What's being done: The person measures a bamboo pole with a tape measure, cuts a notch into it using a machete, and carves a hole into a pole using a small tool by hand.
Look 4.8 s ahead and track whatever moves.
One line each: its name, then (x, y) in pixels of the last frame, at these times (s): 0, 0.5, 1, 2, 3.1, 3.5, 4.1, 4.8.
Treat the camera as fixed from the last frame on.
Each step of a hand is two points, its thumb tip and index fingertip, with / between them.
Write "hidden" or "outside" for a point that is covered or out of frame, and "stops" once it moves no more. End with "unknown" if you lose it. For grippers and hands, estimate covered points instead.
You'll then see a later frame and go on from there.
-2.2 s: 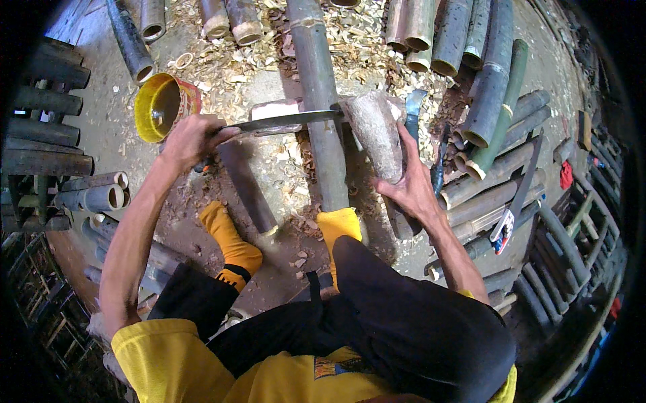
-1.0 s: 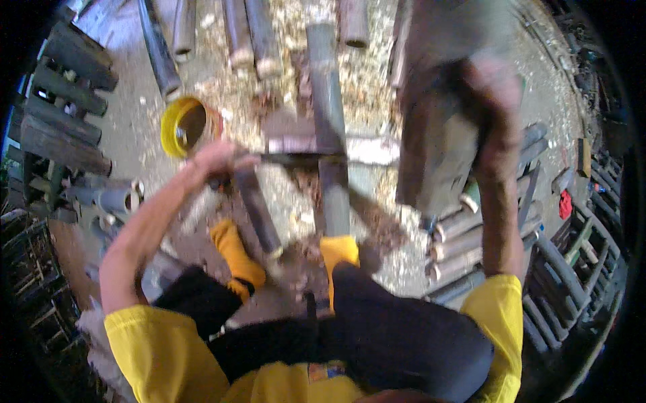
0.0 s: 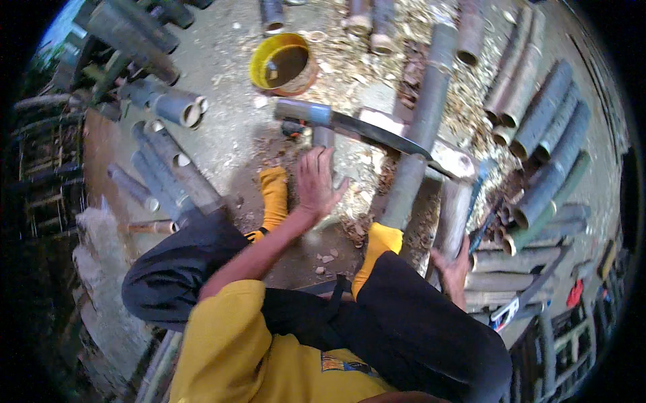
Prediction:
long machete with blue handle: (361, 129) (361, 129) (369, 128) (377, 146) (377, 169) (374, 167) (374, 165) (372, 159)
thick wooden club mallet: (451, 224) (413, 247) (424, 250) (456, 184) (431, 229) (408, 245) (412, 213) (413, 198)
short brown bamboo piece: (323, 166) (253, 158) (261, 127) stops
left hand: (339, 173)/(320, 148) (271, 159)/(248, 163) (301, 128)/(309, 112) (305, 151)/(305, 141) (306, 156)/(308, 148) (301, 151)/(311, 140) (307, 144)/(318, 132) (307, 142)/(322, 129)
right hand: (433, 248)/(460, 229) (408, 278)/(432, 264) (409, 279)/(433, 262) (441, 213)/(466, 186) (416, 252)/(447, 232) (426, 270)/(444, 235) (432, 236)/(425, 200) (424, 232)/(417, 194)

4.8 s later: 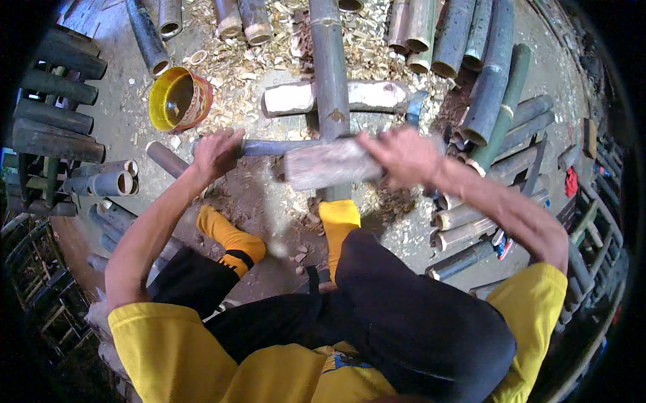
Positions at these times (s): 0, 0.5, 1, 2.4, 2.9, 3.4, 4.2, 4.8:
long machete with blue handle: (275, 148) (281, 144) (304, 168) (277, 109) (279, 106) (281, 103) (281, 115) (295, 104)
thick wooden club mallet: (348, 163) (317, 267) (396, 187) (425, 163) (427, 117) (423, 52) (390, 141) (388, 211)
left hand: (231, 153)/(240, 135) (235, 143)/(238, 130) (257, 200)/(253, 171) (217, 133)/(219, 114) (227, 116)/(225, 104) (230, 114)/(233, 101) (236, 128)/(233, 118) (229, 124)/(228, 110)
right hand: (375, 192)/(350, 158) (360, 218)/(331, 210) (392, 223)/(414, 187) (411, 194)/(445, 152) (414, 159)/(454, 105) (391, 42)/outside (381, 181)/(411, 136) (387, 243)/(408, 220)

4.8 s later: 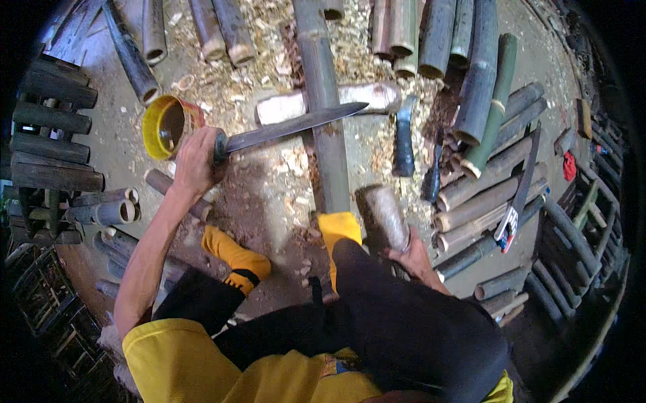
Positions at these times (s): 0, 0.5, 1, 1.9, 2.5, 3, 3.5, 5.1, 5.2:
long machete with blue handle: (283, 128) (275, 171) (273, 161) (272, 155) (278, 129) (279, 133) (237, 136) (278, 161) (278, 161)
thick wooden club mallet: (386, 222) (406, 207) (336, 236) (359, 168) (419, 170) (398, 142) (416, 183) (394, 199) (393, 197)
left hand: (220, 154)/(218, 140) (227, 178)/(228, 164) (225, 170)/(231, 153) (221, 162)/(226, 151) (230, 153)/(225, 140) (232, 153)/(226, 137) (197, 169)/(187, 152) (230, 168)/(230, 157) (230, 168)/(230, 156)
right hand: (387, 253)/(406, 229) (401, 239)/(422, 204) (382, 226)/(352, 198) (395, 190)/(390, 143) (416, 202)/(438, 163) (400, 173)/(413, 137) (405, 211)/(424, 182) (393, 231)/(414, 191) (393, 230)/(414, 188)

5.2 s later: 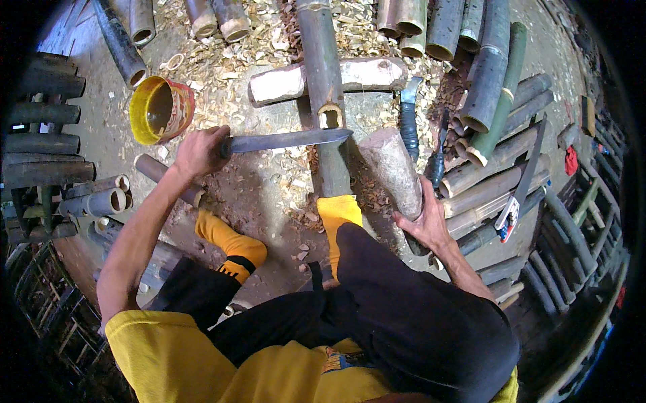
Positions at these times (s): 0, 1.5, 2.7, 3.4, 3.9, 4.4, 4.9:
long machete with blue handle: (275, 141) (259, 80) (274, 110) (283, 161) (275, 124) (280, 135) (258, 108)
thick wooden club mallet: (397, 181) (440, 102) (408, 117) (425, 132) (368, 165) (381, 169) (363, 165)
left hand: (224, 150)/(223, 137) (221, 123)/(220, 111) (231, 134)/(221, 119) (235, 153)/(232, 148) (244, 153)/(240, 144) (229, 142)/(232, 129) (261, 154)/(259, 146)
right hand: (396, 216)/(418, 174) (434, 131)/(461, 90) (400, 149)/(431, 96) (420, 160)/(445, 111) (371, 200)/(393, 151) (387, 209)/(413, 162) (357, 197)/(387, 150)

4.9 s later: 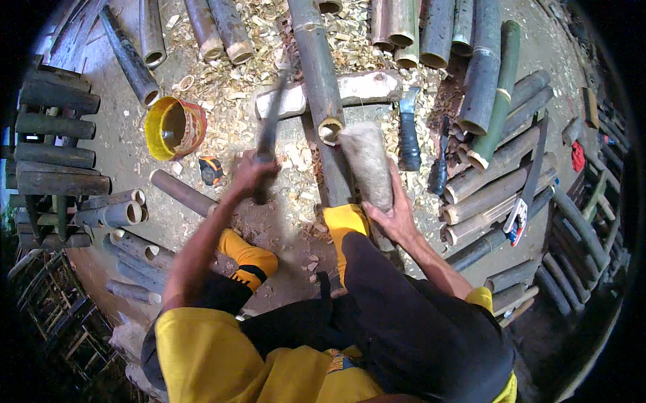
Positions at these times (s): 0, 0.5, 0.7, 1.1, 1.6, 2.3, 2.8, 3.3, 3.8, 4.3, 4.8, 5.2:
long machete with blue handle: (271, 126) (453, 209) (487, 192) (486, 195) (494, 380) stops
thick wooden club mallet: (371, 176) (391, 218) stops
left hand: (275, 168)/(273, 161) (403, 226)/(400, 165) (271, 160)/(270, 123) (180, 190)/(176, 150) (203, 185)/(204, 152) (174, 185)/(172, 151) (173, 192)/(168, 150) (186, 208)/(179, 163) (172, 204)/(167, 165) (153, 218)/(146, 177) (114, 382)/(97, 371) (241, 370)/(228, 382)
right hand: (366, 206)/(393, 160) (435, 226)/(453, 216) (468, 227)/(482, 224) (473, 222)/(490, 219) (578, 261)/(597, 237) (417, 390)/(468, 365) (444, 375)/(498, 330) (424, 389)/(473, 359) (425, 391)/(474, 363) (417, 401)/(456, 392) outside outside

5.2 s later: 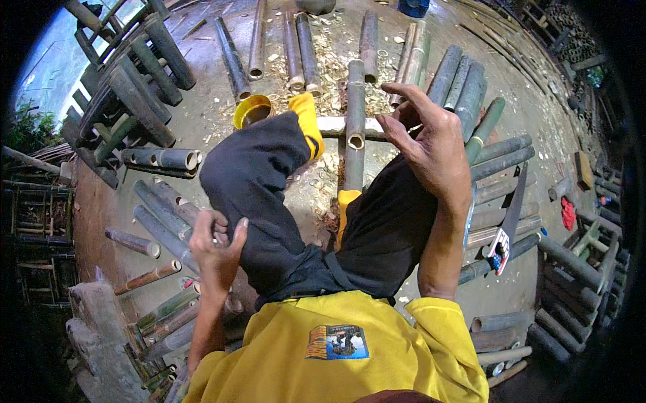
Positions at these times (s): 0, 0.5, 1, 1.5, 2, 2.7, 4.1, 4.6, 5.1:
curved carving knife with black wrapped handle: (400, 154) (400, 154) (400, 154) (400, 154) (400, 154) (400, 154) (258, 107) (270, 99) (400, 147)
left hand: (241, 221)/(224, 226) (259, 285)/(250, 281) (383, 272)/(378, 258) (373, 298)/(368, 288) (354, 311)/(356, 303) (310, 239)/(313, 232) (334, 175)/(333, 175) (326, 182)/(324, 181) (364, 177)/(361, 171)
right hand: (383, 118)/(391, 92) (373, 115)/(378, 88) (388, 112)/(390, 91) (507, 116)/(505, 83) (472, 212)/(470, 204) (455, 207)/(457, 202) (272, 118)/(269, 105) (285, 115)/(285, 90) (390, 156)/(396, 154)

